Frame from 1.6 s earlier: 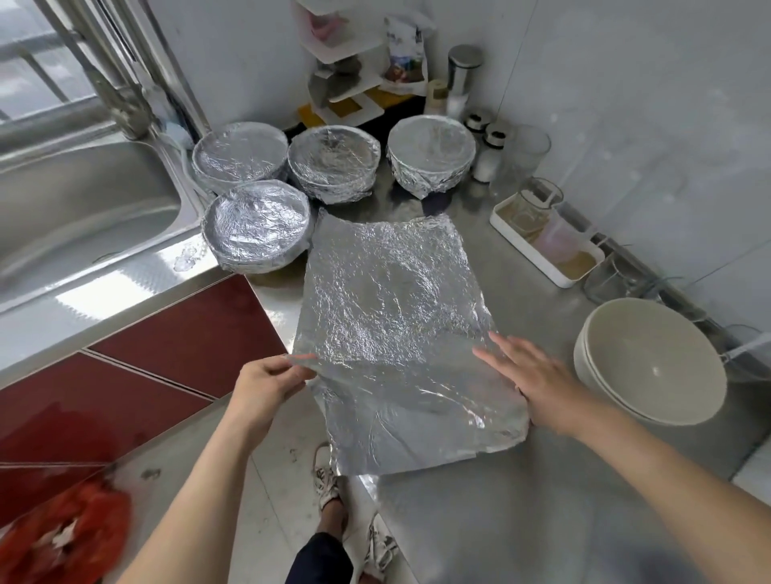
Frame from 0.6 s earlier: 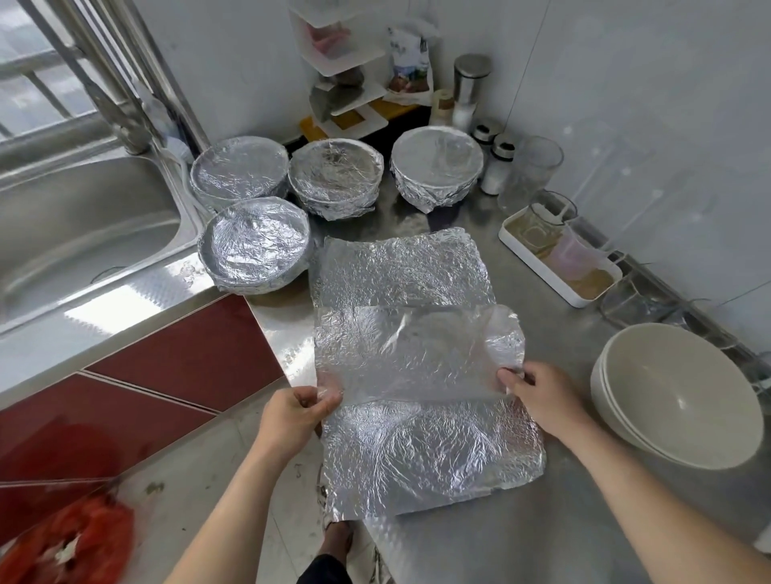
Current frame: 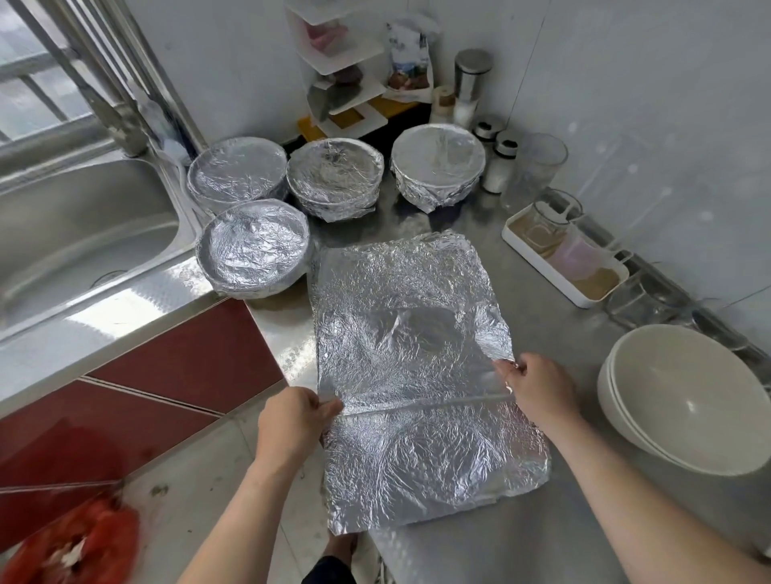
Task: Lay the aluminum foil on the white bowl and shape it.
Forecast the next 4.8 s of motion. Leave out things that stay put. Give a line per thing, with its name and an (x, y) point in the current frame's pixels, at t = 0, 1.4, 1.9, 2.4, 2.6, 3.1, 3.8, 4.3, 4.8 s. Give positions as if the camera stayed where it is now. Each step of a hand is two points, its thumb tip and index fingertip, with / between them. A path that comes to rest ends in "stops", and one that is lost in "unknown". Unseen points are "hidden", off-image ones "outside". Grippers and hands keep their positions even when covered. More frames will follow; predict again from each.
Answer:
aluminum foil sheet: (412, 359) (420, 363) (418, 362) (419, 361) (417, 361) (431, 361) (427, 286) (454, 281) (375, 34)
white bowl: (690, 397) (690, 397) (690, 397) (690, 397) (690, 397) (690, 397) (690, 397) (677, 386) (565, 301)
left hand: (339, 397)/(320, 423) (337, 385)/(346, 391) (351, 391)/(355, 386) (329, 409)/(337, 391) (341, 399)/(327, 382) (401, 418)/(405, 386) (383, 333)/(387, 331) (416, 329)/(423, 328) (280, 205)/(284, 214)
right hand: (496, 357)/(521, 384) (536, 390)/(516, 385) (496, 387)/(478, 379) (497, 386)/(479, 378) (499, 397)/(489, 388) (484, 414)/(509, 380) (643, 396)/(596, 403) (615, 412)/(605, 409) (538, 362)/(530, 394)

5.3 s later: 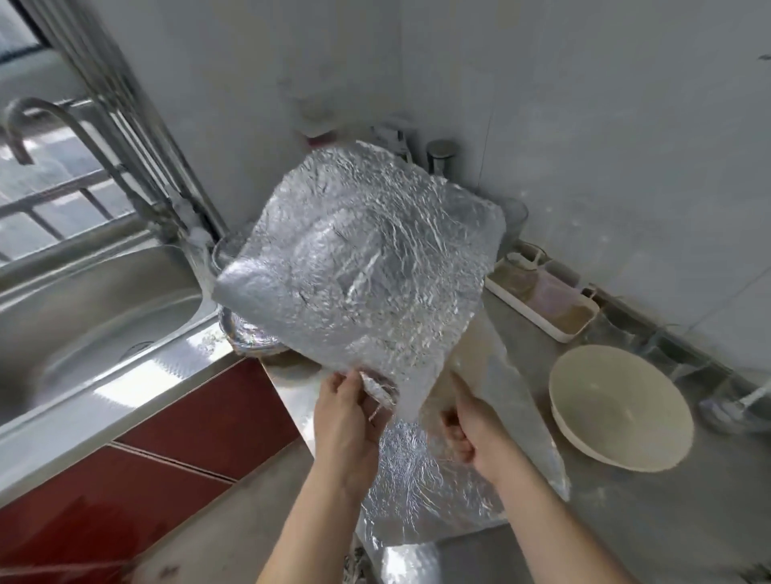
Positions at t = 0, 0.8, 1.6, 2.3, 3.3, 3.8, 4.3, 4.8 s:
aluminum foil sheet: (361, 265) (453, 331) (412, 398) (391, 391) (402, 398) (395, 395) (403, 391) (401, 385)
white bowl: (464, 355) (424, 374) hidden hidden hidden hidden hidden hidden
left hand: (357, 369)/(362, 367) (417, 382)/(399, 374) (310, 407)/(303, 400) (306, 444)/(286, 410) (403, 453)/(402, 440) (405, 453)/(400, 434) (403, 444)/(401, 434) (409, 445)/(407, 439)
right hand: (450, 371)/(449, 418) (519, 327)/(513, 332) (483, 407)/(496, 391) (480, 406)/(489, 381) (498, 437)/(509, 397) (493, 418)/(504, 389) (499, 414)/(511, 386) (424, 447)/(421, 442)

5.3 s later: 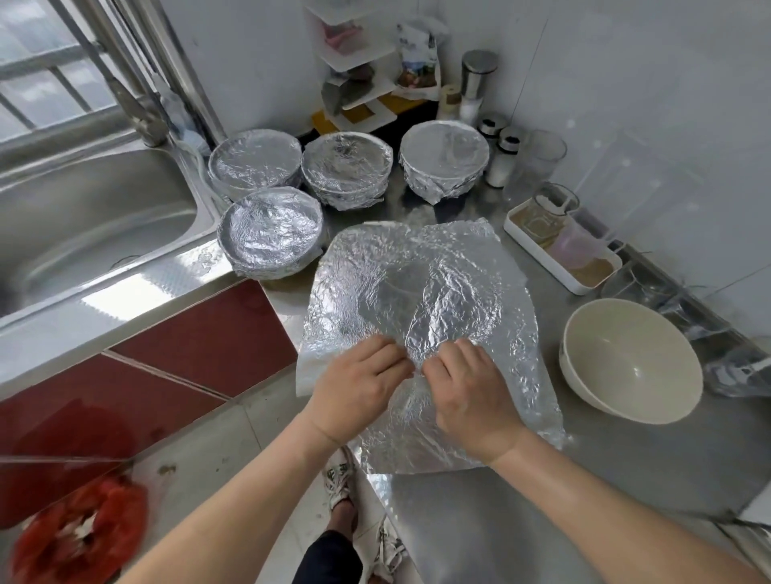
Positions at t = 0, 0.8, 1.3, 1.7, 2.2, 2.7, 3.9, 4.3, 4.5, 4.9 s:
aluminum foil sheet: (419, 311) (414, 332) (415, 329) (429, 328) (425, 331) (427, 329) (407, 325) stops
left hand: (411, 361)/(409, 362) (416, 399)/(417, 394) (425, 402)/(415, 400) (399, 378)/(404, 379) (415, 401)/(415, 395) (380, 384)/(398, 386) (389, 389)/(396, 389) (406, 392)/(404, 381) (410, 392)/(414, 388) (402, 396)/(411, 389)
right hand: (444, 364)/(437, 376) (423, 403)/(425, 399) (428, 392)/(433, 401) (413, 377)/(420, 392) (423, 410)/(424, 401) (417, 387)/(421, 396) (414, 379)/(408, 387) (430, 387)/(426, 380) (429, 395)/(430, 385) (432, 382)/(426, 386)

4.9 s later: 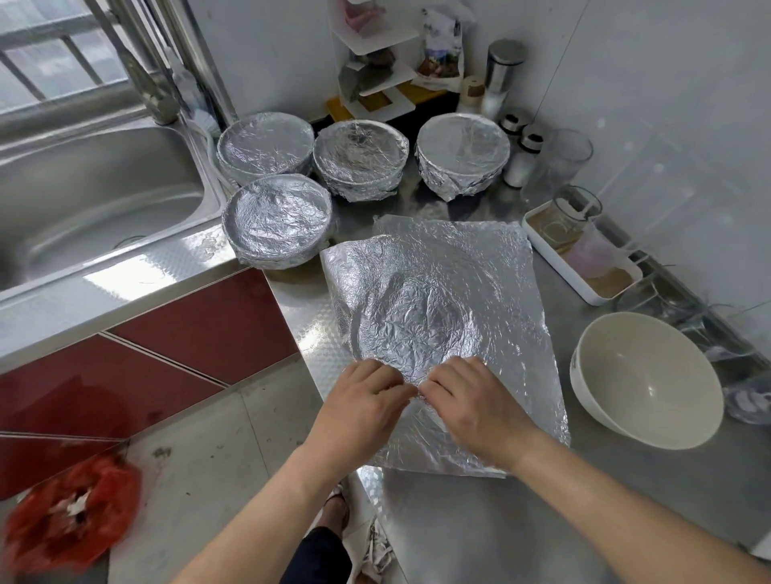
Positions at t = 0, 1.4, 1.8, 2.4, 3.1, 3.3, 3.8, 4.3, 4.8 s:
left hand: (404, 398)/(414, 391) (378, 388)/(392, 390) (363, 373)/(373, 369) (391, 385)/(389, 386) (405, 395)/(406, 394) (390, 387)/(399, 390) (370, 374)/(376, 372) (371, 380)/(379, 378) (370, 366)/(379, 372)
right hand: (436, 385)/(429, 389) (415, 391)/(413, 397) (379, 391)/(381, 382) (413, 393)/(409, 393) (427, 396)/(420, 392) (432, 387)/(424, 387) (383, 389)/(386, 385) (395, 394)/(397, 387) (400, 375)/(396, 384)

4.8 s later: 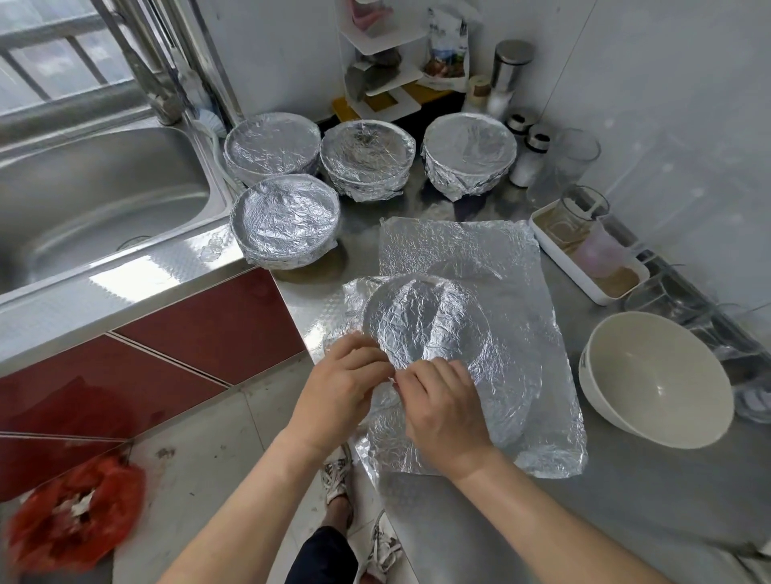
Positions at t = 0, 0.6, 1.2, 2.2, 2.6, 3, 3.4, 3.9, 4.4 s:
left hand: (381, 366)/(390, 372) (397, 404)/(400, 396) (390, 389)/(399, 386) (386, 392)/(408, 362) (399, 388)/(409, 383) (380, 370)/(394, 368) (399, 374)/(405, 343) (411, 400)/(408, 389) (391, 386)/(402, 379)
right hand: (411, 375)/(407, 384) (409, 385)/(410, 356) (415, 388)/(420, 395) (422, 395)/(420, 375) (431, 389)/(433, 392) (414, 375)/(417, 387) (429, 363)/(431, 331) (420, 398)/(421, 382) (420, 377)/(426, 390)

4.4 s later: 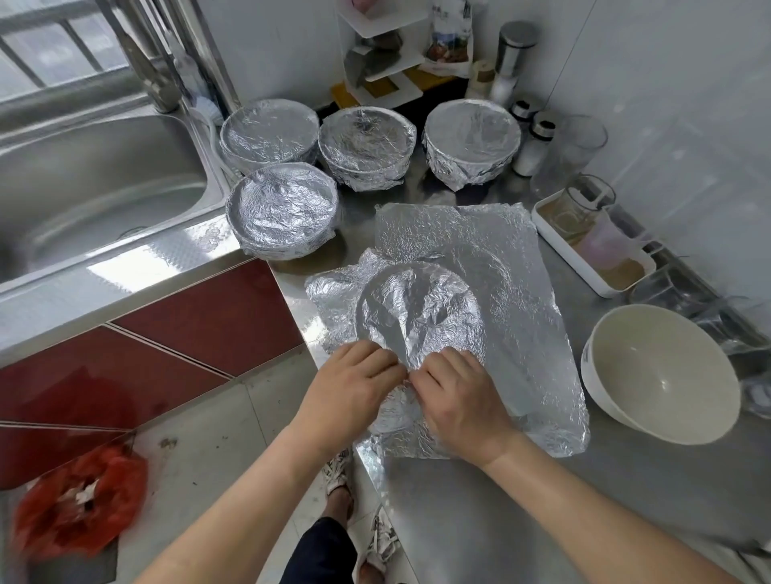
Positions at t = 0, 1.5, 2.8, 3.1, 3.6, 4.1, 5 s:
aluminum foil sheet: (419, 320) (426, 312) (427, 326) (427, 326) (431, 329) (433, 330) (417, 318)
white bowl: (419, 325) (426, 319) (427, 332) (427, 330) (431, 334) (433, 335) (416, 323)
left hand: (388, 378)/(400, 372) (383, 361)/(398, 360) (399, 387)/(401, 376) (401, 384)/(400, 381) (376, 373)/(386, 366) (390, 378)/(396, 378) (410, 376)/(420, 375)
right hand: (418, 370)/(424, 383) (413, 359)/(422, 373) (412, 399)/(417, 390) (423, 390)/(426, 396) (387, 394)/(395, 379) (416, 392)/(417, 389) (458, 372)/(489, 339)

